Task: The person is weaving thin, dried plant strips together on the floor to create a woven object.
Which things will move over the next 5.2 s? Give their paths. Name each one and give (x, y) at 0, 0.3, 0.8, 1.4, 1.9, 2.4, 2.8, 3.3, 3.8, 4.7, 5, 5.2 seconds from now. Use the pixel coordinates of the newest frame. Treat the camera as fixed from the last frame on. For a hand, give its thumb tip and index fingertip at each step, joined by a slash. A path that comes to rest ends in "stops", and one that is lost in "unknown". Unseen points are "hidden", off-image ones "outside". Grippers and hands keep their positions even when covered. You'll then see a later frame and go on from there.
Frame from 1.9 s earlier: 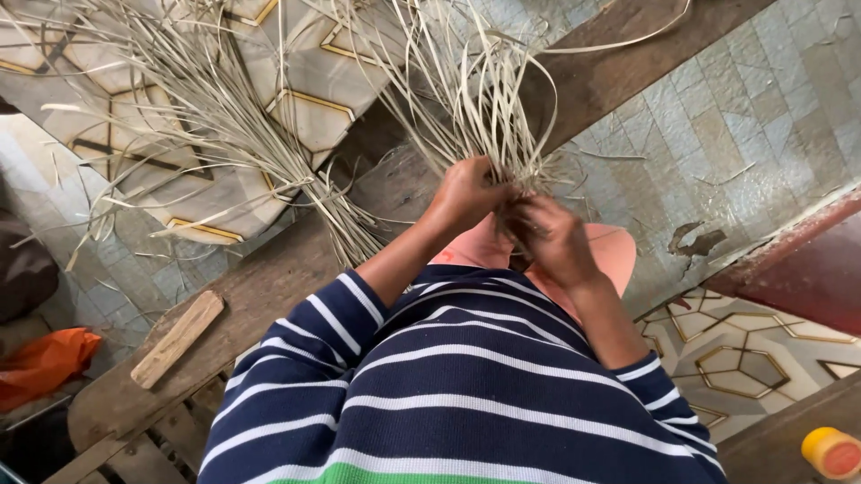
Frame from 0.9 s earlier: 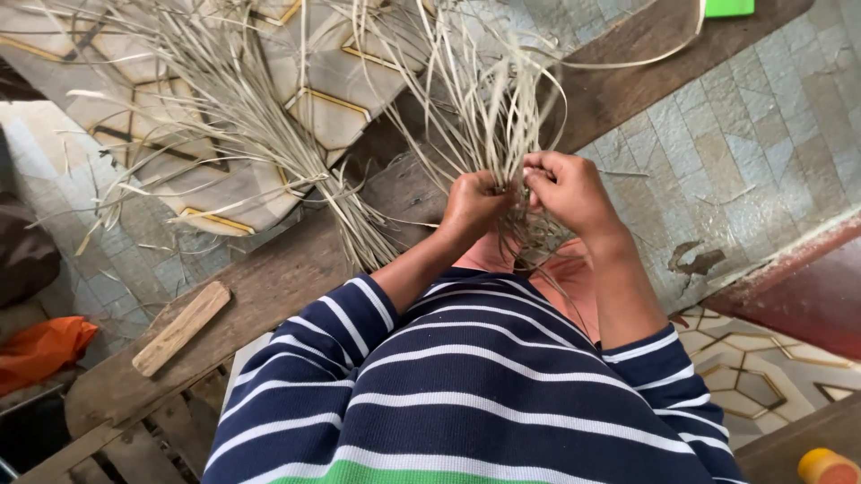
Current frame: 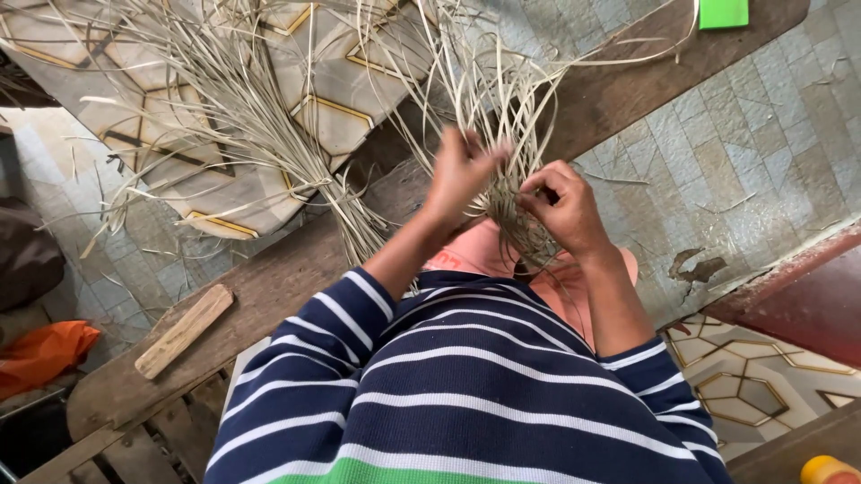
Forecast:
left hand: (506, 153)/(473, 143) (517, 189)/(507, 190) (519, 170)/(527, 179) (374, 79)/(408, 40) (516, 190)/(520, 189) (484, 140)/(485, 127) (326, 43)/(318, 51) (516, 168)/(520, 176) outside (498, 191)/(495, 187) (480, 162)/(458, 158) (500, 191)/(472, 197)
right hand: (516, 196)/(522, 189) (518, 195)/(523, 189) (528, 186)/(527, 184) (518, 182)/(522, 182) (526, 192)/(526, 187) (522, 180)/(525, 186) (526, 182)/(524, 186) (530, 186)/(530, 189) (523, 188)/(523, 191) (534, 202)/(537, 194) (498, 238)/(510, 231) (489, 239)/(505, 236)

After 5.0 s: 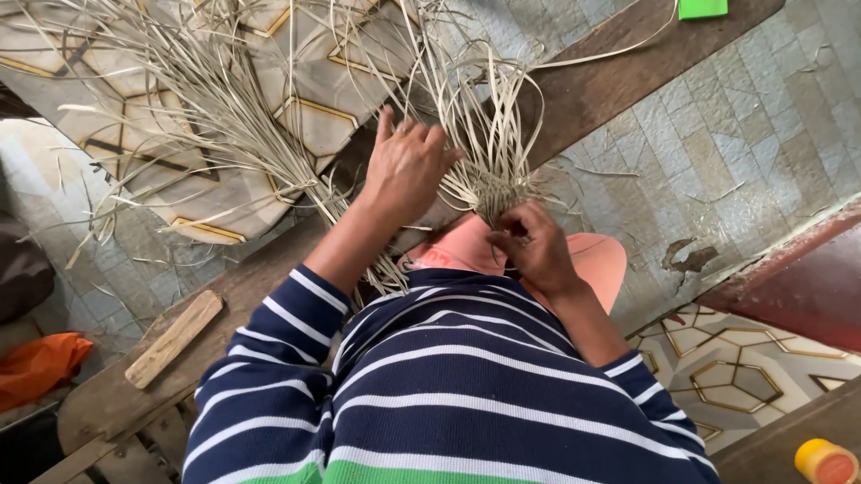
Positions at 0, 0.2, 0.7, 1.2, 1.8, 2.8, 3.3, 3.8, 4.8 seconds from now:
left hand: (463, 154)/(441, 152) (484, 183)/(457, 190) (501, 200)/(483, 199) (500, 213)/(488, 207) (489, 218)/(471, 215) (484, 207)/(486, 199) (486, 211)/(486, 202) (483, 214)/(484, 209) (477, 202)/(485, 207)
right hand: (484, 231)/(497, 223) (476, 232)/(491, 229) (472, 231)/(486, 227) (509, 205)/(518, 176) (506, 209)/(513, 188) (490, 211)/(495, 195) (495, 203)/(501, 193) (487, 213)/(500, 203) (501, 206)/(509, 200)

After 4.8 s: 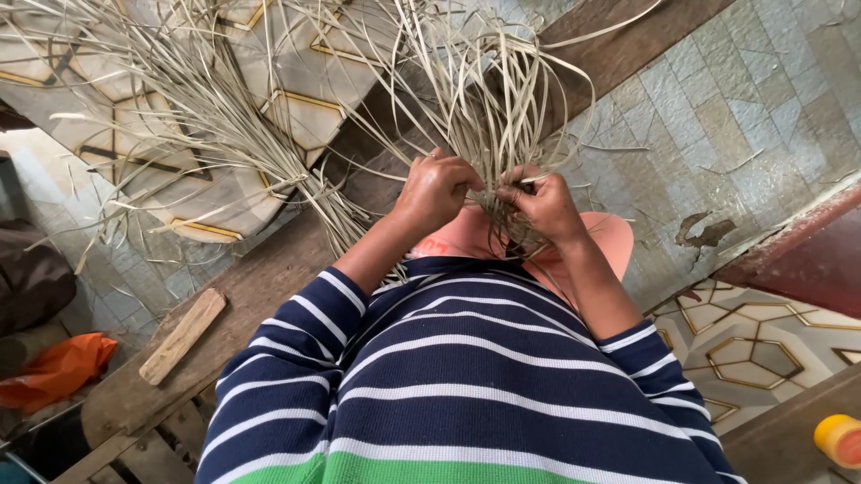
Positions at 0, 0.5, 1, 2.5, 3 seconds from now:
left hand: (470, 187)/(478, 191) (490, 200)/(486, 199) (485, 189)/(486, 181) (489, 196)/(491, 193) (494, 197)/(496, 184)
right hand: (494, 190)/(502, 183) (499, 174)/(507, 177) (499, 191)/(499, 177) (494, 202)/(500, 193) (489, 218)/(492, 209)

